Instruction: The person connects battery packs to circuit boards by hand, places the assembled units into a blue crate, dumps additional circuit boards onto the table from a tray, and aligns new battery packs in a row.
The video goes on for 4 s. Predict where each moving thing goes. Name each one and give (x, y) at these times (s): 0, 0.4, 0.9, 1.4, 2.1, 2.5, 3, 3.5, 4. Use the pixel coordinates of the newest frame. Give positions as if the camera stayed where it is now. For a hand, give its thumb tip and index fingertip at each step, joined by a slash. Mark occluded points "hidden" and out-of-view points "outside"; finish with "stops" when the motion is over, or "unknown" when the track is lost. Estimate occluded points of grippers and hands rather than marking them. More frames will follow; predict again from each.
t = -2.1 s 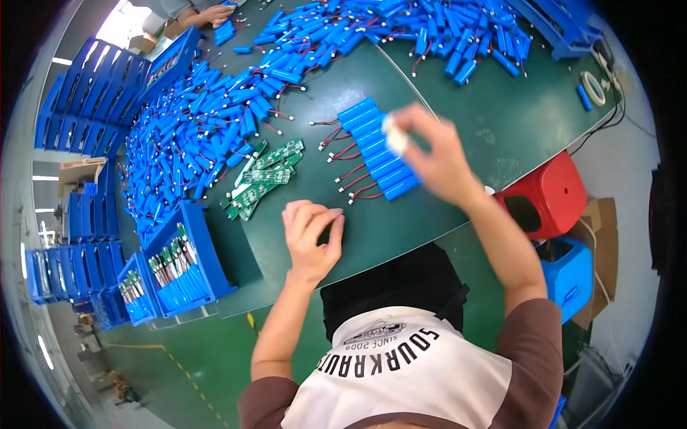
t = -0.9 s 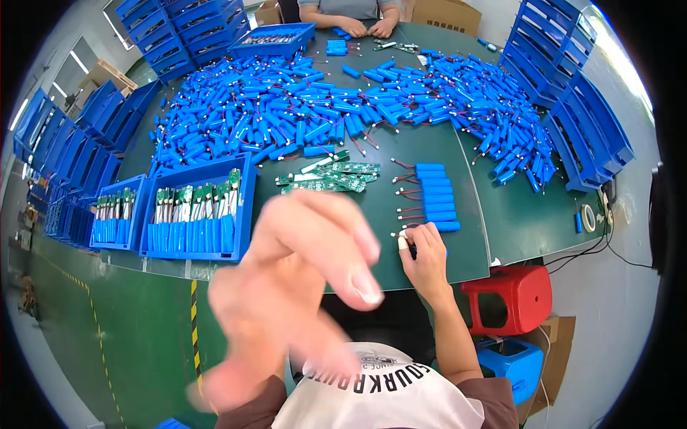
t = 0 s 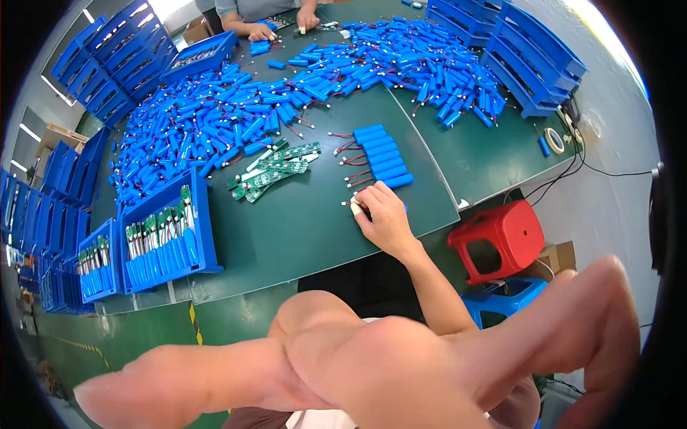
blue battery pack: (396, 207) (396, 206) (395, 207) (383, 209) (365, 213) (367, 210) (361, 212) (354, 243) (354, 243)
blue battery pack: (397, 181) (397, 181) (397, 181) (397, 181) (397, 181) (397, 181) (397, 181) (389, 166) (350, 201)
green circuit board: hidden hidden hidden (264, 153) (308, 231) (307, 232) (306, 233) (317, 241) (317, 241)
green circuit board: hidden hidden hidden hidden hidden hidden (286, 176) (287, 168) (326, 214)
left hand: (431, 293)/(432, 274) (443, 276)/(445, 260) (360, 197)/(356, 188) (257, 152)/(253, 145) (308, 246)/(305, 231) (308, 251)/(307, 236) (309, 248)/(308, 237) (276, 175)/(276, 165) (328, 211)/(324, 198)
right hand: (356, 206)/(359, 203) (357, 206)/(360, 203) (356, 208)/(359, 204) (360, 209)/(361, 204) (327, 233)/(325, 227) (331, 235)/(326, 231) (326, 232)/(322, 227) (374, 186)/(368, 179) (335, 204)/(333, 196)

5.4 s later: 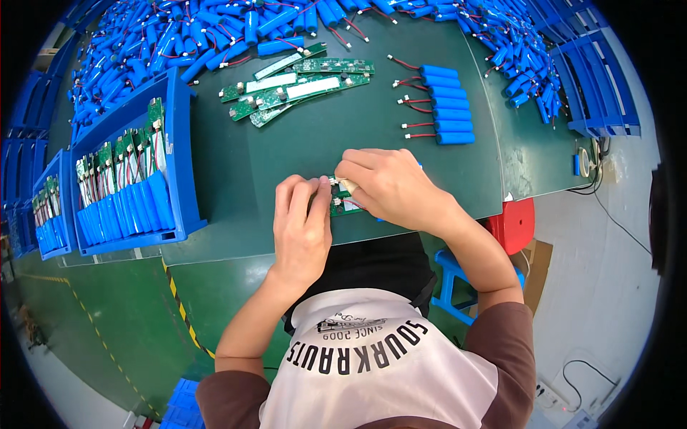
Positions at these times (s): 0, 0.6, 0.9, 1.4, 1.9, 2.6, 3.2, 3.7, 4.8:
blue battery pack: (414, 167) (404, 193) stops
blue battery pack: (456, 138) (456, 138) (460, 124) (424, 144) (405, 148) hidden hidden (418, 168) (392, 173)
green circuit board: (341, 189) (353, 181) (351, 187) stops
green circuit board: hidden hidden (289, 88) (313, 85) (368, 159) (339, 168) (340, 171) (338, 175) (347, 167)
green circuit board: hidden hidden hidden hidden (290, 101) (290, 101) (290, 101) (290, 101) (342, 139)
left hand: (323, 199)/(326, 178) (319, 190)/(320, 175) (270, 97)/(267, 81) (282, 108)/(281, 90) (359, 148)/(363, 132) (322, 184)/(323, 164) (322, 187)/(325, 165) (324, 184)/(327, 165) (308, 137)/(312, 131)
right hand: (357, 183)/(351, 177) (379, 159)/(374, 145) (417, 134)/(417, 126) (396, 136)/(400, 126) (374, 145)/(378, 135) (350, 162)/(352, 158) (354, 159)/(351, 155) (352, 166)/(349, 160) (407, 130)/(411, 122)

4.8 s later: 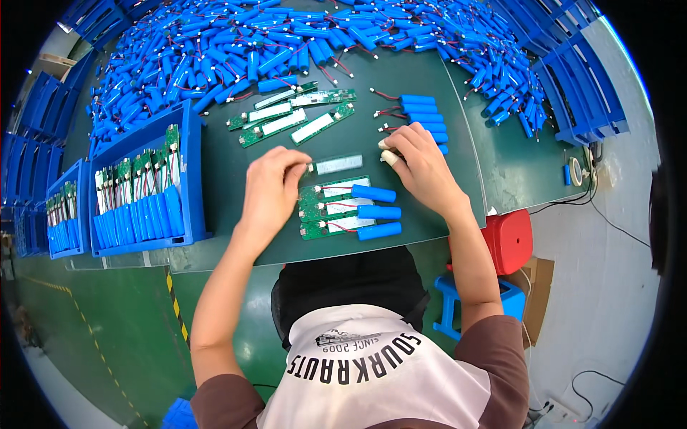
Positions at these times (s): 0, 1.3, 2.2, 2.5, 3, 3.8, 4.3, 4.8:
blue battery pack: (437, 149) hidden (371, 182) stops
blue battery pack: (435, 137) (435, 137) (421, 137) (436, 138) (429, 144) hidden hidden hidden
green circuit board: (323, 123) (323, 123) (323, 123) (343, 115) (327, 138) (325, 150) (323, 170) (323, 169)
left hand: (301, 166)/(305, 160) (313, 193)/(312, 171) (307, 162)/(308, 150) (335, 124)/(348, 105) (297, 152)/(291, 145) (297, 162)/(301, 150) (310, 186)/(315, 165) (311, 188)/(314, 166)
right hand: (390, 157)/(392, 149) (337, 170)/(333, 167) (403, 133)/(406, 125) (390, 135)/(392, 128) (377, 139)/(380, 130) (343, 132)/(344, 126) (337, 164)/(335, 159) (336, 162)/(333, 157)

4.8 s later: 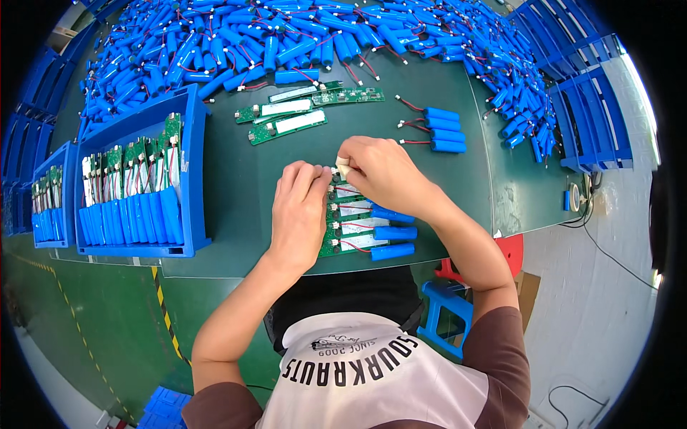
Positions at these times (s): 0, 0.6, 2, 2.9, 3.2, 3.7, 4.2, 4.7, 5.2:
blue battery pack: (449, 147) (449, 147) hidden (410, 152) (400, 156) (384, 164) stops
green circuit board: (287, 127) (287, 127) (342, 155) (336, 161) (337, 160) (350, 156) (346, 160) stops
green circuit board: hidden hidden (281, 115) (281, 115) (281, 115) (281, 115) (281, 108) (361, 136) (336, 139)
left hand: (322, 193)/(328, 170) (320, 192)/(327, 174) (315, 164)/(321, 150) (320, 177)/(326, 156) (322, 172)/(327, 156) (321, 170)/(325, 155) (252, 121)/(255, 103) (355, 128)/(355, 120) (315, 149)/(316, 133)
right hand: (352, 169)/(349, 163) (348, 174)/(344, 167) (359, 150)/(359, 141) (347, 151)/(347, 147) (345, 150)/(345, 145) (393, 131)/(382, 118) (427, 101)/(426, 94) (371, 122)/(373, 115) (343, 131)/(345, 124)

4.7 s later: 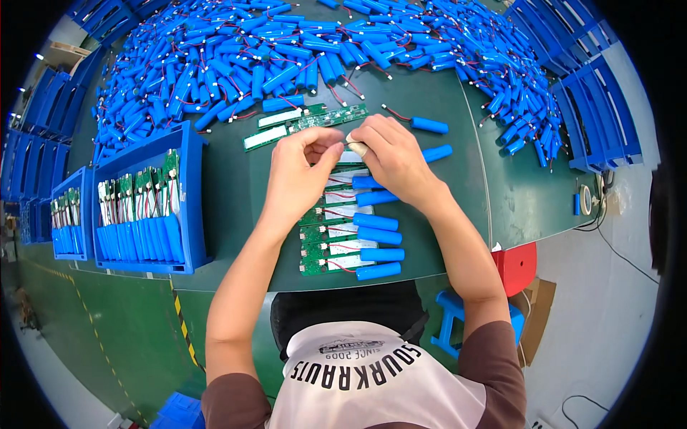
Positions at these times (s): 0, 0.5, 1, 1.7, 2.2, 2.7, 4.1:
blue battery pack: (436, 154) (436, 154) (436, 154) (436, 154) (430, 162) (420, 147) hidden
green circuit board: (346, 158) (324, 161) (321, 163) (322, 169) (333, 167) stops
green circuit board: (333, 117) (333, 117) (333, 117) (333, 117) (342, 117) (339, 148) (324, 158)
left hand: (340, 150)/(341, 141) (306, 171)/(306, 157) (315, 171)/(313, 156) (315, 171)/(316, 160) (327, 138)/(333, 116) (321, 132)/(327, 120) (313, 171)/(318, 151)
right hand: (356, 142)/(357, 135) (333, 152)/(335, 145) (332, 154)/(336, 150) (333, 155)/(332, 151) (420, 164)/(416, 148) (393, 136)/(393, 128) (340, 155)/(339, 149)

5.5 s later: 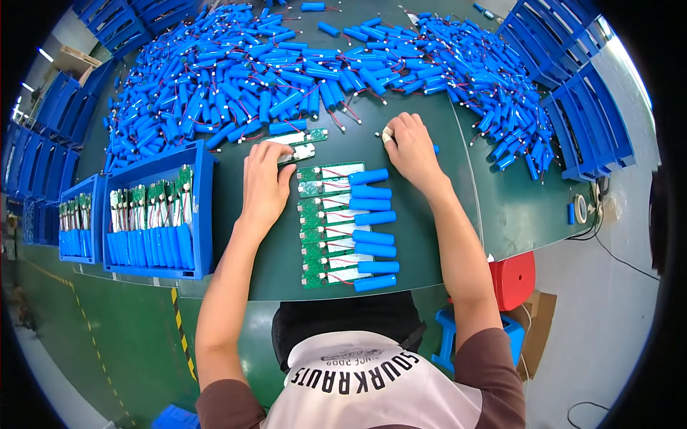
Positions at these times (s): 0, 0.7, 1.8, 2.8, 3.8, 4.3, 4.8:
blue battery pack: (430, 148) hidden hidden (364, 156) stops
blue battery pack: hidden hidden hidden hidden (377, 117) (382, 124) (369, 100)
green circuit board: (290, 154) (321, 143) (320, 166) (329, 163) stops
left hand: (290, 166)/(288, 156) (309, 140)/(298, 135) (313, 171)/(314, 161) (311, 167)/(311, 159) (381, 141)/(373, 121) (324, 134)/(328, 124) (301, 144)/(312, 131)
right hand: (390, 137)/(389, 132) (383, 130)/(384, 121) (332, 160)/(331, 155) (352, 109)/(360, 107) (384, 69)/(378, 82) (356, 93)/(351, 100) (331, 122)/(330, 126)

